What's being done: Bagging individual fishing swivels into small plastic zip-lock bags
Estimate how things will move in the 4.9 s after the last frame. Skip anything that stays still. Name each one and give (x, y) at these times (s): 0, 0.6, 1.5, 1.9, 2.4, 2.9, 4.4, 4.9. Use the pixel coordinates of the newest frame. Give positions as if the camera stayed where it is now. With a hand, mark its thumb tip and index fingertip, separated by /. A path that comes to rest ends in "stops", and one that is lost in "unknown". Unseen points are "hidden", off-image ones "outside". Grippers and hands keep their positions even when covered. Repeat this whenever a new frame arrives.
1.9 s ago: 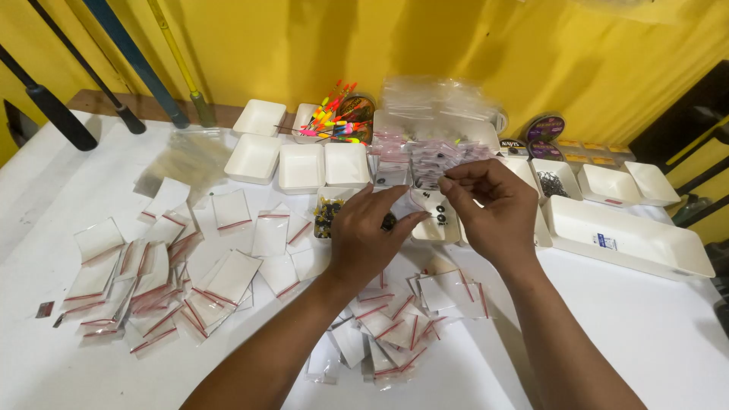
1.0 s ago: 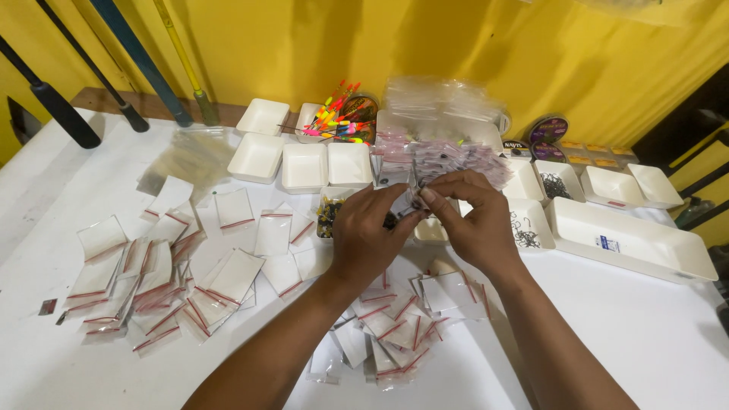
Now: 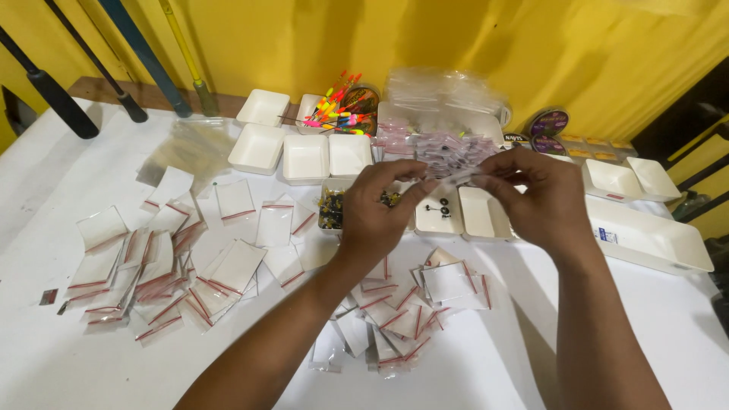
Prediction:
small zip-lock bag with white card: (449, 280) (449, 280) (449, 280) (449, 280) (444, 277) (450, 226) (433, 189) (426, 197)
left hand: (431, 183)/(426, 167) (393, 173)/(393, 162) (387, 167)/(386, 159) (382, 165)/(382, 154) (388, 171)/(387, 160) (437, 202)/(423, 175) (445, 217)/(436, 168) (435, 211)/(437, 176)
right hand: (479, 181)/(480, 168) (460, 176)/(458, 168) (449, 175)/(450, 173) (455, 190)/(459, 179) (457, 294)/(453, 266) (468, 224)/(452, 216) (441, 198)/(434, 199) (431, 208)/(422, 212)

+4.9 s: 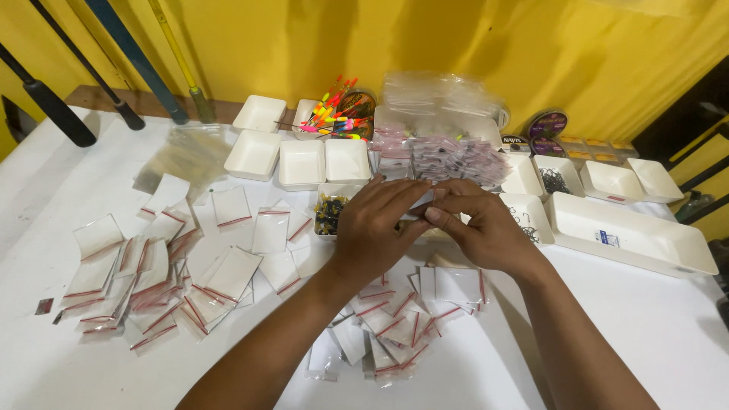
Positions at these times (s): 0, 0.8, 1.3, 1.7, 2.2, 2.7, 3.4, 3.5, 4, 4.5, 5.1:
small zip-lock bag with white card: (420, 203) (396, 199) (400, 202) (402, 205) (408, 208) (405, 206) (403, 207) (404, 205) (420, 197) (395, 167) (398, 167)
black fishing swivel: hidden (438, 207) (431, 222) (431, 222) (459, 192) (438, 195) (412, 205) (410, 207) (403, 188) (395, 168) (396, 170)
left hand: (431, 217)/(432, 182) (414, 205)/(402, 173) (416, 211)/(409, 178) (418, 213)/(412, 181) (425, 217)/(416, 184) (422, 212)/(407, 185) (420, 214)/(406, 187) (421, 212)/(405, 185) (426, 206)/(410, 172) (379, 161)/(378, 159) (398, 161)/(391, 162)
right hand: (426, 214)/(418, 217) (445, 214)/(448, 204) (438, 224)/(441, 214) (435, 224)/(440, 219) (463, 184)/(470, 173) (444, 179)/(456, 170) (418, 194)/(423, 192) (424, 188)/(425, 193) (439, 199)/(441, 190) (461, 178)/(470, 165) (470, 171)/(477, 170)

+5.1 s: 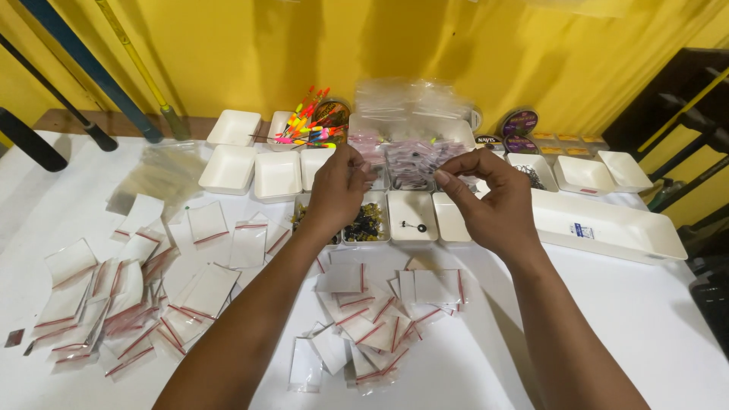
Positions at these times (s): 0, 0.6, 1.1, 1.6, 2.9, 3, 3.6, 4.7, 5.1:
small zip-lock bag with white card: (439, 285) (439, 285) (439, 281) (419, 249) (395, 213) (395, 208) (390, 214) (389, 219) (381, 209)
left hand: (371, 168)/(365, 169) (367, 183)/(355, 156) (384, 176)/(353, 146) (423, 262)/(422, 218) (393, 202)/(397, 193) (410, 225)/(396, 179) (410, 220)/(402, 184) (398, 222)/(400, 195) (394, 216)/(389, 186)
right hand: (439, 175)/(446, 173) (443, 248)/(442, 236) (450, 295)/(442, 254) (427, 257)/(436, 238) (408, 217)/(402, 211) (410, 209)/(402, 209) (394, 215)/(396, 230) (395, 227)/(400, 228) (418, 209)/(419, 200)

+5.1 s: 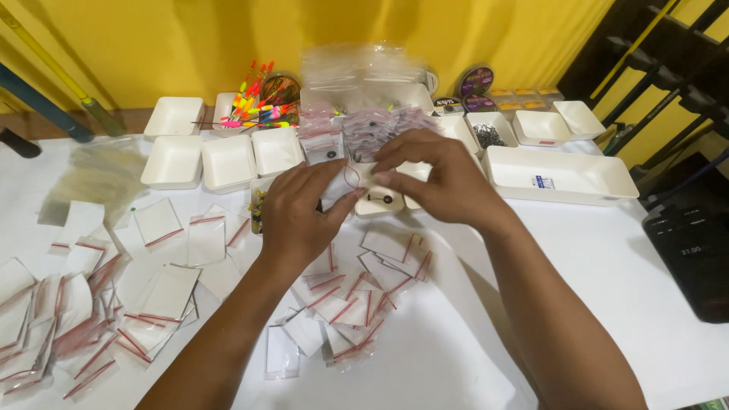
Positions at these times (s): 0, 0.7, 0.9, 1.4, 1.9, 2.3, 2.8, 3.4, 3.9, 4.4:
small zip-lock bag with white card: (341, 186) (327, 186) (328, 186) (332, 187) (334, 185) (343, 190) (335, 188) (350, 198) (319, 153) (323, 150)
black fishing swivel: (384, 199) (377, 197) (376, 199) (382, 169) (362, 172) (347, 187) (337, 191) (354, 199) (324, 156) hidden
left hand: (355, 191)/(345, 161) (345, 190)/(330, 160) (346, 190)/(332, 160) (347, 193)/(336, 162) (350, 191)/(337, 160) (361, 196)/(347, 165) (356, 191)/(337, 161) (351, 186)/(349, 182) (302, 153)/(301, 152) (315, 146)/(313, 147)
right hand: (375, 181)/(375, 172) (391, 203)/(395, 194) (387, 204)/(396, 198) (402, 170)/(408, 159) (385, 172)/(381, 163) (367, 185)/(363, 177) (359, 177)/(367, 160) (370, 189)/(364, 177) (394, 144)/(400, 132) (389, 147)/(394, 141)

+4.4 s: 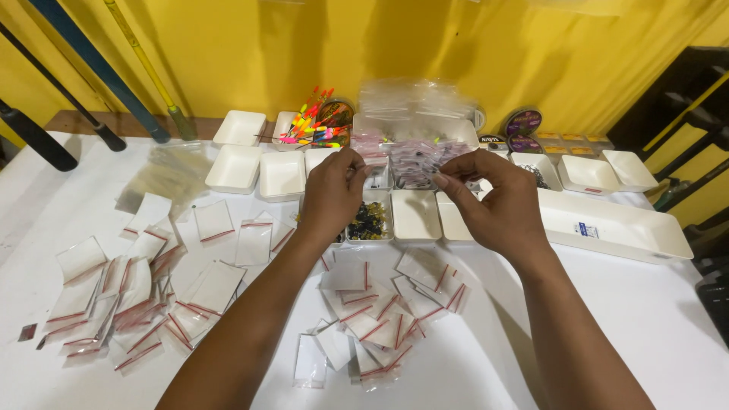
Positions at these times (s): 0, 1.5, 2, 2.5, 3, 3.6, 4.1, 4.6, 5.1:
small zip-lock bag with white card: hidden (408, 240) (389, 218) (390, 211) (390, 216) (386, 201) (309, 185) (302, 193) (313, 197)
small white tray: (416, 215) (416, 215) (416, 215) (416, 215) (416, 215) (416, 215) (416, 215) (374, 206) (424, 210)
white tray of black and gold swivels: (369, 219) (369, 219) (369, 219) (369, 219) (369, 219) (369, 219) (369, 219) (351, 217) (398, 219)
left hand: (365, 169)/(363, 170) (424, 273)/(424, 225) (397, 218)/(392, 207) (386, 201)/(392, 200) (392, 204)/(398, 202) (396, 208)/(395, 176) (328, 189)/(311, 160) (322, 198)/(302, 171) (333, 202)/(314, 177)
right hand: (439, 178)/(445, 173) (433, 240)/(437, 232) (434, 216)/(434, 195) (417, 222)/(418, 203) (409, 221)/(406, 214) (401, 207)/(407, 196) (425, 238)/(418, 225) (383, 238)/(388, 239) (444, 234)/(445, 232)

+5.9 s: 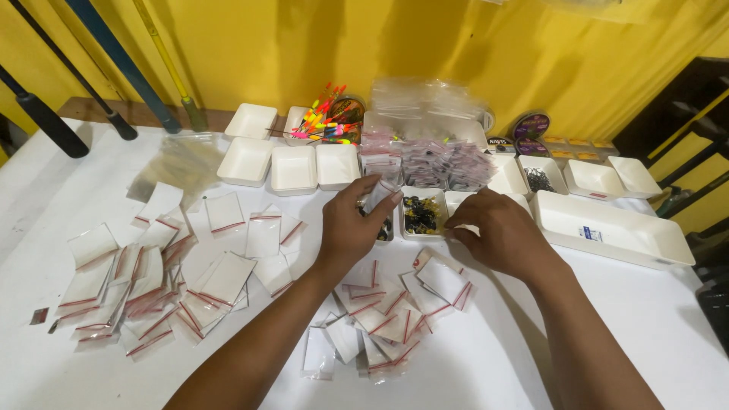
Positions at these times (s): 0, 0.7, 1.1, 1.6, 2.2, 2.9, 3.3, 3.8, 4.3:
small zip-lock bag with white card: (380, 196) (367, 211) (378, 213) (385, 220) (386, 219) (389, 227) (387, 228) (401, 234) (400, 225)
black fishing swivel: hidden hidden (434, 196) (443, 192) (419, 210) (394, 228) (393, 232) (404, 236) (403, 223)
white tray of black and gold swivels: (382, 222) (371, 201) stops
left hand: (398, 195)/(380, 179) (384, 221)/(371, 187) (393, 224)/(382, 189) (399, 231)/(388, 198) (400, 230)/(389, 197) (404, 239)/(396, 201) (406, 240)/(396, 203) (399, 224)/(400, 217) (387, 214)/(389, 212)
right hand: (454, 233)/(449, 230) (424, 214)/(424, 208) (436, 195)/(439, 185) (451, 189)/(452, 174) (429, 211)/(430, 205) (409, 222)/(404, 216) (405, 237)/(407, 226) (421, 228)/(417, 216) (435, 220)/(435, 199)

